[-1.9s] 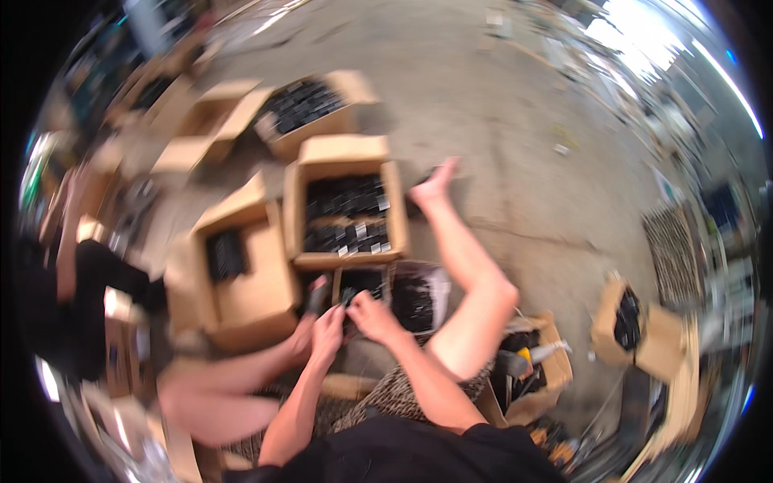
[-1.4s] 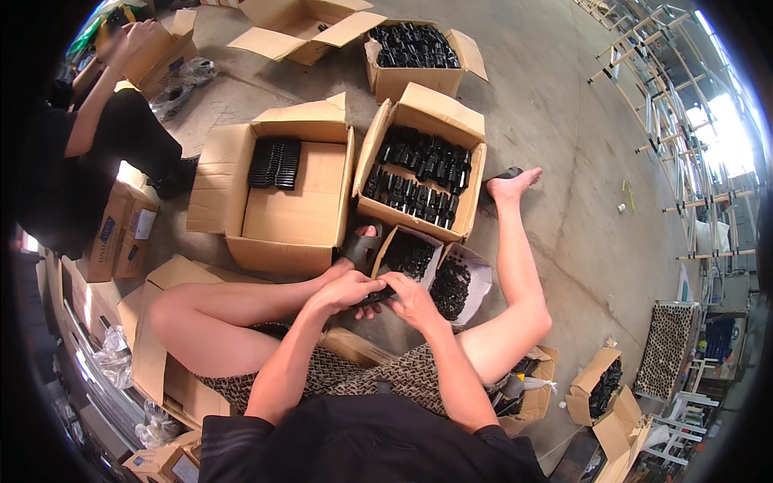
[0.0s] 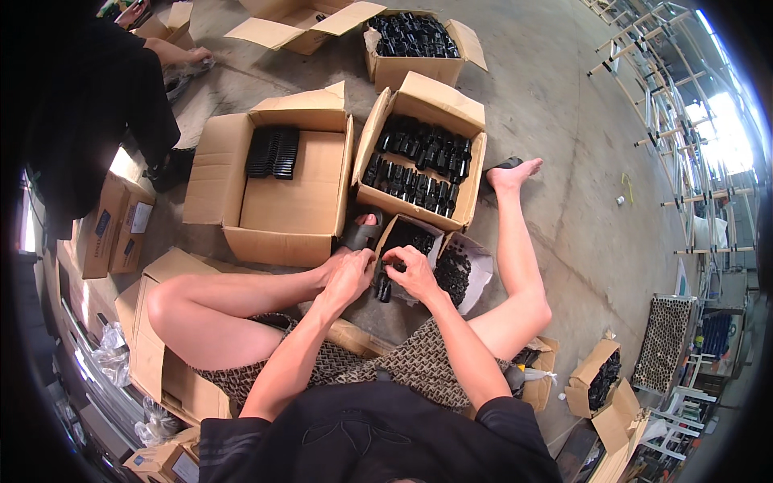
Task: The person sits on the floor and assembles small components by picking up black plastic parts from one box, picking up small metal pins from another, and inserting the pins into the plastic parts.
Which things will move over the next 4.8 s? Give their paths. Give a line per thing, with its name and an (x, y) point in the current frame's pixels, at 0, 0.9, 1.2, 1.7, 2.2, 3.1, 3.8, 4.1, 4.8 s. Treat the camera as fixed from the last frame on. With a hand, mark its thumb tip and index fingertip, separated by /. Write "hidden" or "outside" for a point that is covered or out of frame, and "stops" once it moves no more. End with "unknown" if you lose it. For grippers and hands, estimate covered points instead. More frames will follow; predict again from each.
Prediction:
black pipe clamp joint: (383, 284) hidden hidden (402, 267) (401, 270) (370, 289) (385, 261) (376, 249) (382, 261)
left hand: (374, 267)/(374, 261) (395, 270)/(383, 257) (390, 266)/(384, 251) (387, 283)/(391, 260) (389, 283)/(387, 260) (370, 267)/(387, 282) (378, 272)/(381, 250) (366, 264)/(372, 241) (366, 274)/(376, 247)
right hand: (391, 268)/(391, 258) (406, 245)/(410, 239) (407, 246)/(411, 240) (430, 246)/(432, 239) (437, 248)/(439, 241) (397, 276)/(394, 268) (404, 262)/(396, 247) (396, 254)/(388, 244) (395, 264)/(396, 244)

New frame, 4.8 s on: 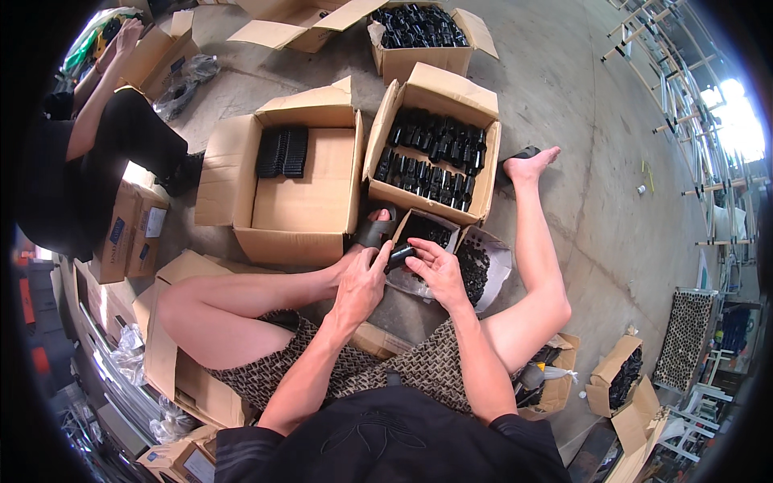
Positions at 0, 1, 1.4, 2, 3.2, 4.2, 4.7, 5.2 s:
black pipe clamp joint: (395, 257) (378, 267) (367, 259) (383, 255) (386, 250) (387, 249) (391, 247) (396, 205)
left hand: (378, 271)/(388, 243) (378, 262)/(385, 262) (365, 252)/(375, 254) (379, 251)/(388, 252) (385, 257)/(384, 244) (384, 256)/(382, 244) (387, 253)/(385, 243) (385, 219)/(386, 202)
right hand: (408, 260)/(409, 239) (447, 236)/(447, 233) (463, 276)/(462, 274) (448, 257)/(449, 253) (400, 248)/(398, 255) (398, 246)/(400, 251) (399, 248)/(406, 250) (392, 207)/(387, 206)

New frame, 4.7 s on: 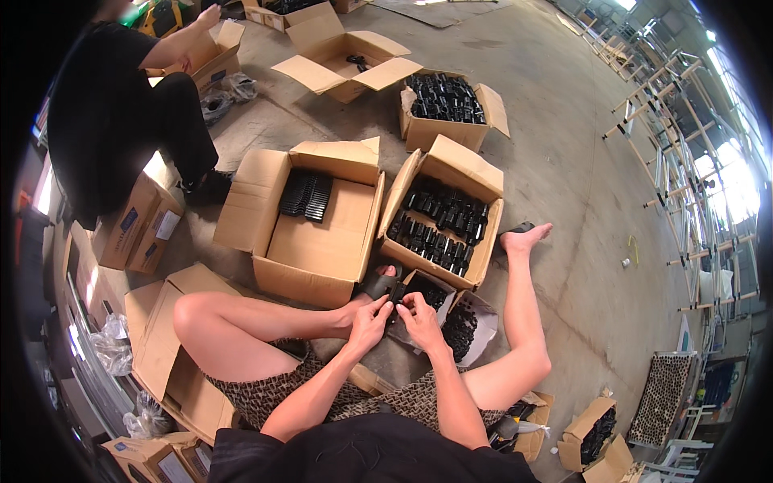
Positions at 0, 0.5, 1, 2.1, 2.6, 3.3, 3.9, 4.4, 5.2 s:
black pipe clamp joint: (395, 299) (407, 264) (456, 208) (448, 205) stops
black pipe clamp joint: hidden hidden hidden (371, 272) (375, 306) (378, 309) (390, 310) (383, 311) (392, 308)
left hand: (391, 304)/(389, 295) (397, 274)/(399, 260) (291, 227)/(292, 209) (366, 284)/(368, 280) (380, 318)/(375, 304) (383, 319)/(379, 303) (386, 320)/(389, 301) (384, 319)/(387, 300) (392, 321)/(390, 297)
right hand: (402, 301)/(407, 304) (403, 264)/(396, 262) (452, 199)/(455, 206) (390, 282)/(384, 276) (387, 302)/(379, 311) (412, 294)/(411, 295) (425, 305)/(426, 305) (394, 314)/(394, 306) (404, 308)/(399, 292)

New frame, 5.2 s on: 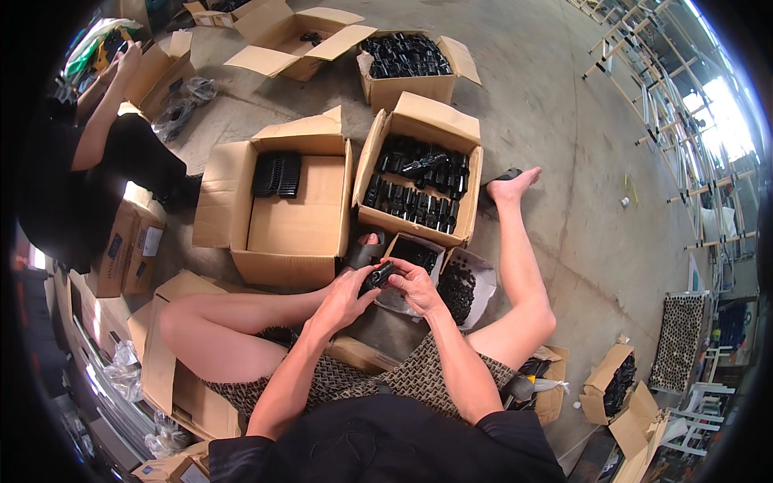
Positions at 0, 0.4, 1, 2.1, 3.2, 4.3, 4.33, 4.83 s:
black pipe clamp joint: (377, 278) (381, 275) (381, 272) (381, 293) (384, 287) (362, 273) (363, 273) (370, 267)
left hand: (378, 291)/(373, 267) (380, 288)/(375, 268) (379, 282)/(376, 265) (378, 283)/(383, 286) (383, 278)/(386, 277) (358, 265)/(360, 263) (358, 266)/(361, 263) (366, 266)/(366, 262)
right hand: (390, 276)/(383, 260) (397, 269)/(390, 259) (401, 270)/(393, 256) (451, 272)/(455, 268) (428, 272)/(424, 277) (389, 275)/(391, 274) (389, 272)/(390, 271) (383, 271)/(383, 266)

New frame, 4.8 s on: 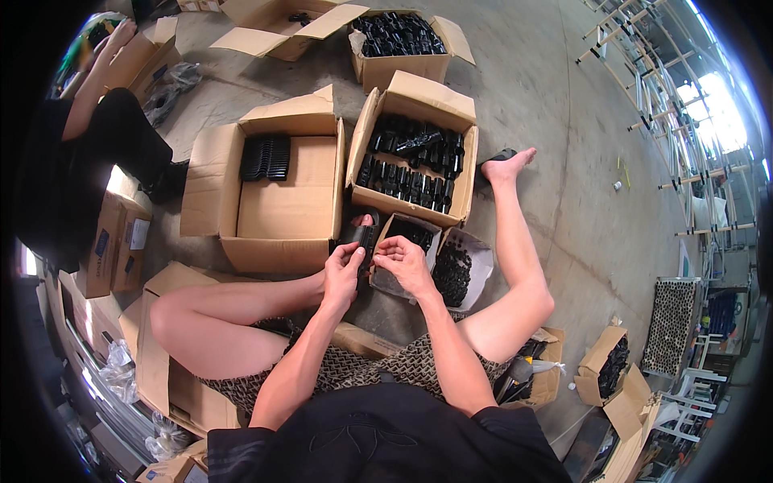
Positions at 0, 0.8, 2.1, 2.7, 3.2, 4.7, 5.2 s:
black pipe clamp joint: (365, 250) (358, 246) (351, 266) (360, 254) (340, 257) (344, 241) (369, 258)
left hand: (361, 249)/(360, 245) (362, 249)/(361, 246) (350, 259)/(349, 256) (360, 254)/(357, 247) (350, 253)/(344, 248) (334, 241)/(336, 237) (360, 272)/(351, 241)
right hand: (378, 254)/(378, 249) (375, 241)/(374, 249) (370, 251)/(374, 265) (382, 242)/(382, 253) (379, 264)/(383, 260) (363, 250)/(375, 238) (380, 253)/(381, 254)

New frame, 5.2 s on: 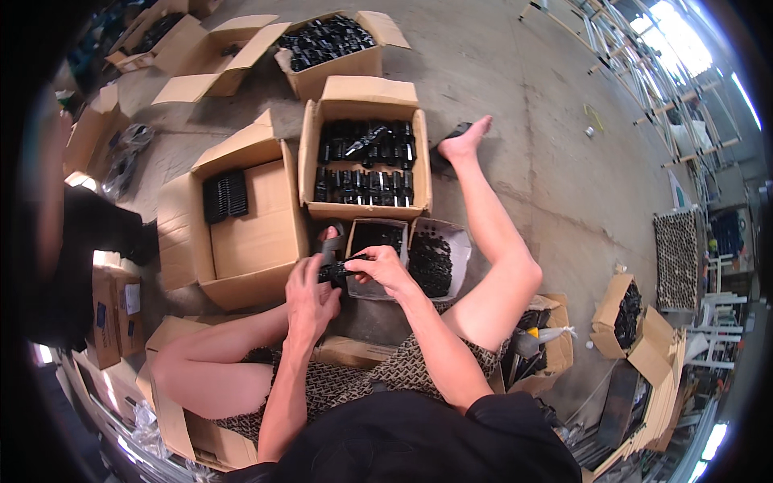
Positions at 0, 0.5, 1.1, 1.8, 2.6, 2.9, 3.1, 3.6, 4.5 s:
black pipe clamp joint: (338, 270) (330, 264) (337, 259) (337, 256) (336, 258) (340, 256) (343, 254) (336, 260) (333, 261)
left hand: (332, 286)/(316, 258) (334, 271)/(332, 260) (341, 269)/(336, 254) (343, 267)/(336, 252) (339, 269)/(328, 250) (341, 270)/(331, 251) (342, 271)/(332, 253) (341, 271)/(330, 255) (340, 273)/(334, 261)
right hand: (348, 263)/(350, 263) (427, 245)/(429, 243) (420, 247)/(422, 242) (351, 256)/(350, 247) (350, 252)/(351, 253) (353, 248)/(352, 262) (355, 246)/(353, 263) (350, 251)/(353, 258) (346, 238)/(355, 257)

